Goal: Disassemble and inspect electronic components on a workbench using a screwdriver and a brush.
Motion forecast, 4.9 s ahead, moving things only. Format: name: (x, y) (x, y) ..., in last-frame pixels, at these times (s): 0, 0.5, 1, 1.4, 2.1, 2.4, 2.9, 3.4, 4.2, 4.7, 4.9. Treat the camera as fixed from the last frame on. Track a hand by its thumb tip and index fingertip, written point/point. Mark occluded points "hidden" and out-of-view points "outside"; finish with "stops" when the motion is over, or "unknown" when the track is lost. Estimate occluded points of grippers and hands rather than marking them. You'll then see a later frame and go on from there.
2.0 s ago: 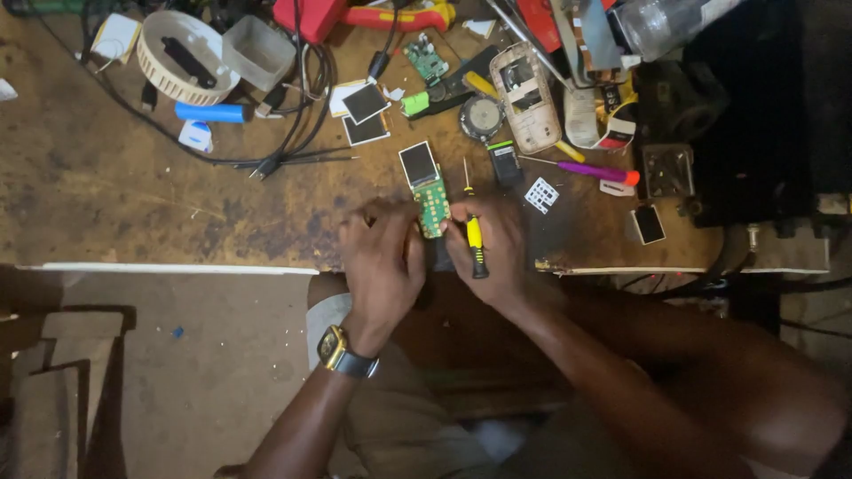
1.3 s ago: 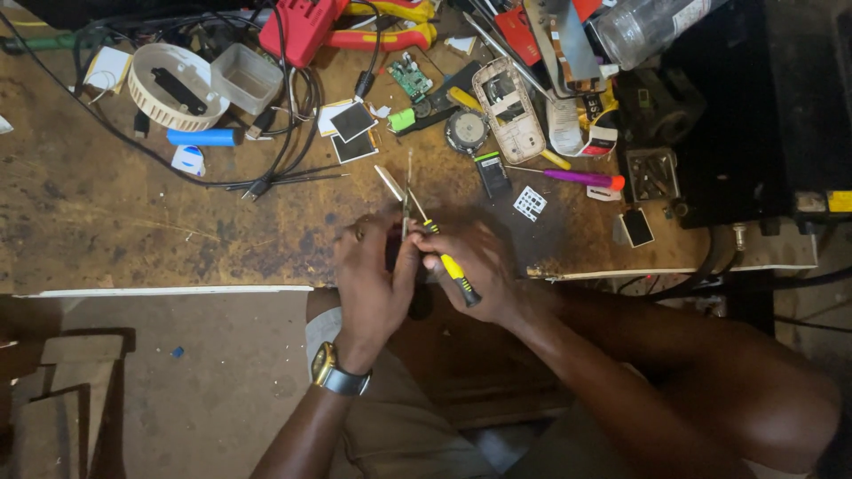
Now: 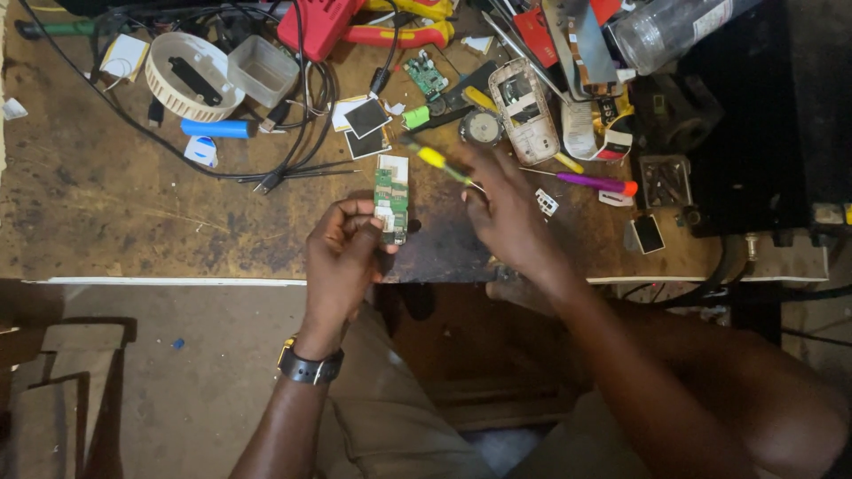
green phone circuit board with screen: (391, 200) (391, 198) (392, 208) (402, 231) (408, 249) (400, 248) (406, 240) (407, 233) stops
black phone battery with green edge: hidden (506, 178) (511, 179) (492, 227) (417, 230) (416, 232) (442, 199) (430, 242) (420, 254) stops
left hand: (375, 219)/(374, 208) (375, 221)/(373, 208) (379, 237)/(374, 223) (394, 251)/(383, 241) (407, 267)/(396, 252) (396, 260)/(394, 244) (391, 256)/(398, 223) (395, 265)/(408, 216) (394, 270)/(416, 222) stops
right hand: (462, 198)/(452, 146) (492, 175)/(500, 163) (493, 185)/(508, 153) (498, 202)/(491, 187) (437, 214)/(424, 206) (441, 218)/(424, 203) (464, 203)/(446, 174) (444, 231)/(414, 200) (430, 240)/(407, 213) (424, 237)/(409, 215) (425, 234)/(413, 215)

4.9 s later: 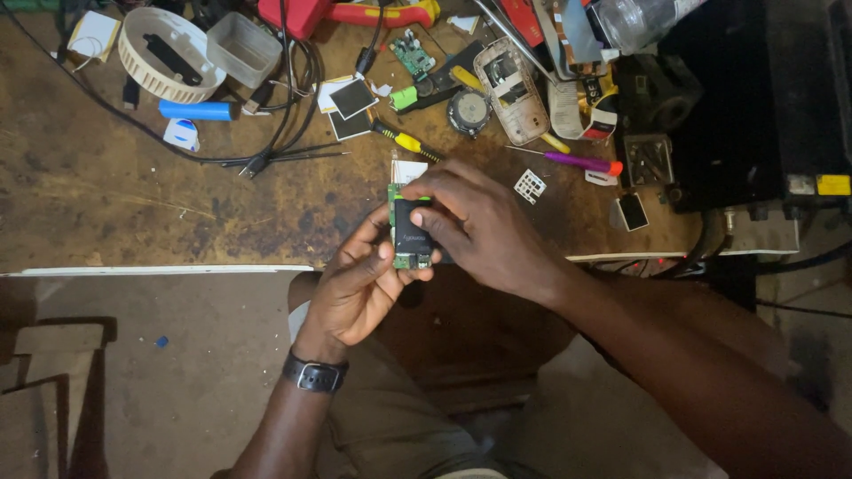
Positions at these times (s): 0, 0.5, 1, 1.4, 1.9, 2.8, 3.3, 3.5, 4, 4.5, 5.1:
green phone circuit board with screen: (398, 213) (399, 214) (399, 212) (398, 214) (392, 211) (385, 210) (383, 211) (385, 213) (401, 199) (390, 244) (436, 186)
left hand: (386, 248)/(406, 201) (386, 250)/(406, 203) (387, 251)/(404, 201) (385, 250)/(405, 202) (384, 248)/(399, 201) (385, 249)/(387, 194) (384, 248)/(383, 197) (376, 241)/(380, 195) (377, 238)/(372, 200) (340, 236)/(339, 228) (342, 191)/(331, 146)
right hand: (418, 211)/(405, 193) (419, 219)/(404, 201) (416, 229)/(417, 217) (416, 230)/(414, 220) (413, 244)/(415, 231) (396, 274)/(407, 238) (397, 273)/(401, 235) (396, 272)/(409, 227) (424, 242)/(426, 197) (425, 261)/(416, 233) (466, 208)/(462, 183)

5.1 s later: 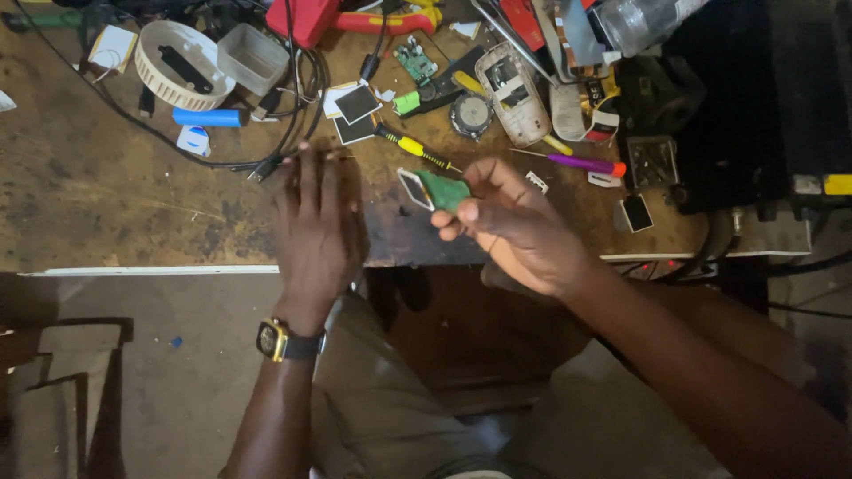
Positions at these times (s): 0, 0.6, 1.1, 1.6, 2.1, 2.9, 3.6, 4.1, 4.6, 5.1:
green phone circuit board with screen: (437, 190) (444, 186) (438, 189) (463, 162) (510, 188) (450, 221) (419, 242) (424, 251) (428, 253) (427, 257)
black tweezers: (296, 161) (340, 203) (336, 219) (332, 238) (262, 217) (277, 367) (244, 331) (307, 400) (297, 375) (298, 376)
left hand: (346, 196)/(335, 152) (347, 204)/(343, 180) (309, 198)/(295, 199) (321, 247)/(338, 229) (279, 229)/(287, 204) (335, 351)/(331, 294) (255, 338)/(288, 303) (359, 373)/(356, 338) (335, 350)/(351, 324) (339, 346)/(354, 321)
right hand: (466, 212)/(463, 187) (471, 216)/(472, 186) (466, 219)/(465, 190) (497, 190)/(495, 164) (586, 220)/(520, 176) (528, 254)/(487, 197) (486, 277)/(465, 228) (493, 286)/(462, 233) (501, 289)/(468, 241) (496, 295)/(464, 243)

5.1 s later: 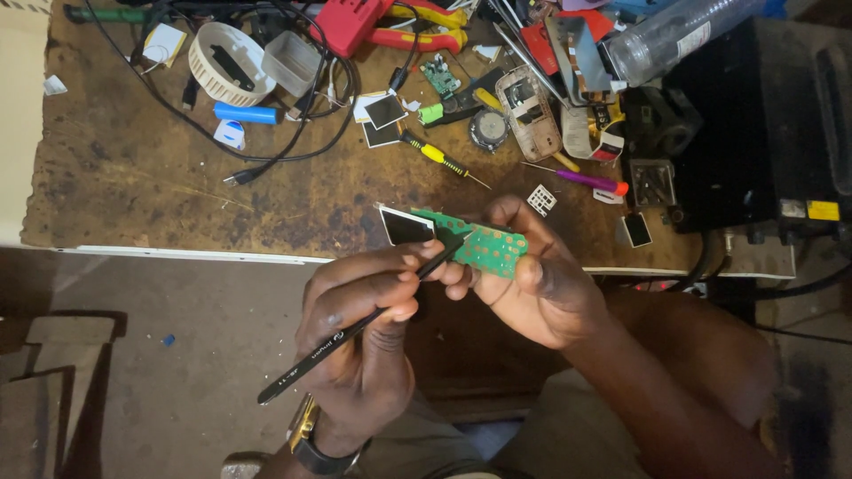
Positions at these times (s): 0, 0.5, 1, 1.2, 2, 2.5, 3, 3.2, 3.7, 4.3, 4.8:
black tweezers: (362, 322) (367, 321) (379, 331) (380, 335) (381, 334) (382, 332) (381, 336) (387, 337) stops
left hand: (393, 303)/(406, 283) (403, 301)/(413, 283) (411, 309)/(420, 292) (414, 311)/(423, 294) (416, 312)/(425, 294) (415, 311)/(424, 294) (416, 310)/(425, 293) (423, 311)/(433, 294) stops
right hand: (525, 274)/(492, 232) (527, 272)/(495, 231) (529, 273)/(499, 233) (529, 272)/(496, 232) (533, 278)/(498, 235) (534, 277)/(500, 237) (535, 279)/(505, 238) (537, 281)/(509, 240) stops

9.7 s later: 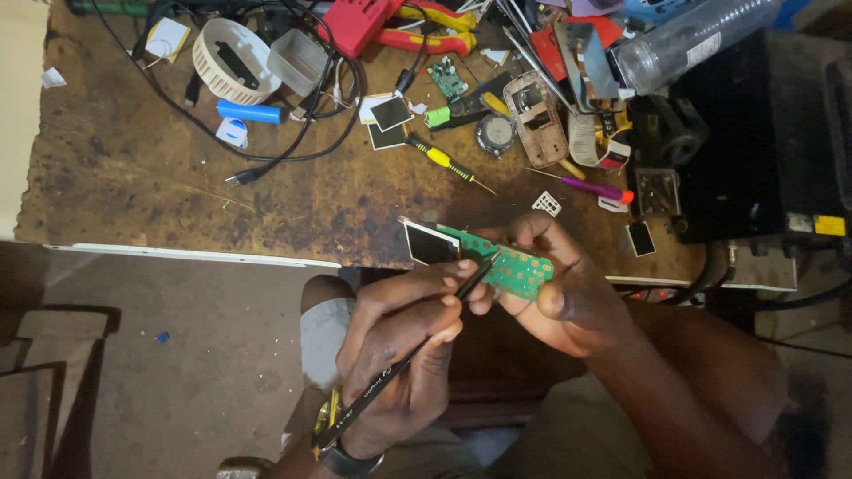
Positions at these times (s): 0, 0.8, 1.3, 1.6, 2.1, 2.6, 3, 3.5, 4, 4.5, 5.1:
green phone circuit board with screen: (483, 258) (483, 256) (501, 233) (496, 228) (456, 223) (432, 232) (438, 234) (439, 239) (446, 246) (416, 226) (418, 225)
black phone battery with green edge: hidden hidden hidden hidden (467, 234) (445, 239) (453, 249) (519, 189) (418, 184) (391, 177) (391, 177)
black tweezers: (403, 358) (404, 356) (306, 206) (291, 197) (277, 212) stops
left hand: (443, 328)/(452, 308) (442, 326)/(449, 304) (301, 230)/(299, 215) (267, 219)/(275, 197) (428, 247)/(448, 252) (420, 239)/(430, 232) (423, 243)/(440, 236) (413, 242)/(429, 231) (419, 245)/(437, 236) (396, 235)/(410, 218) (410, 240)/(410, 227)
right hand: (549, 305)/(520, 255) (548, 306)/(522, 255) (574, 269)/(538, 222) (562, 261)/(531, 214) (451, 277)/(476, 237) (447, 260)/(466, 231) (473, 249)/(485, 233) (545, 187)/(562, 172) (448, 196)/(451, 176) (467, 216)/(465, 221) (430, 269)/(434, 243)

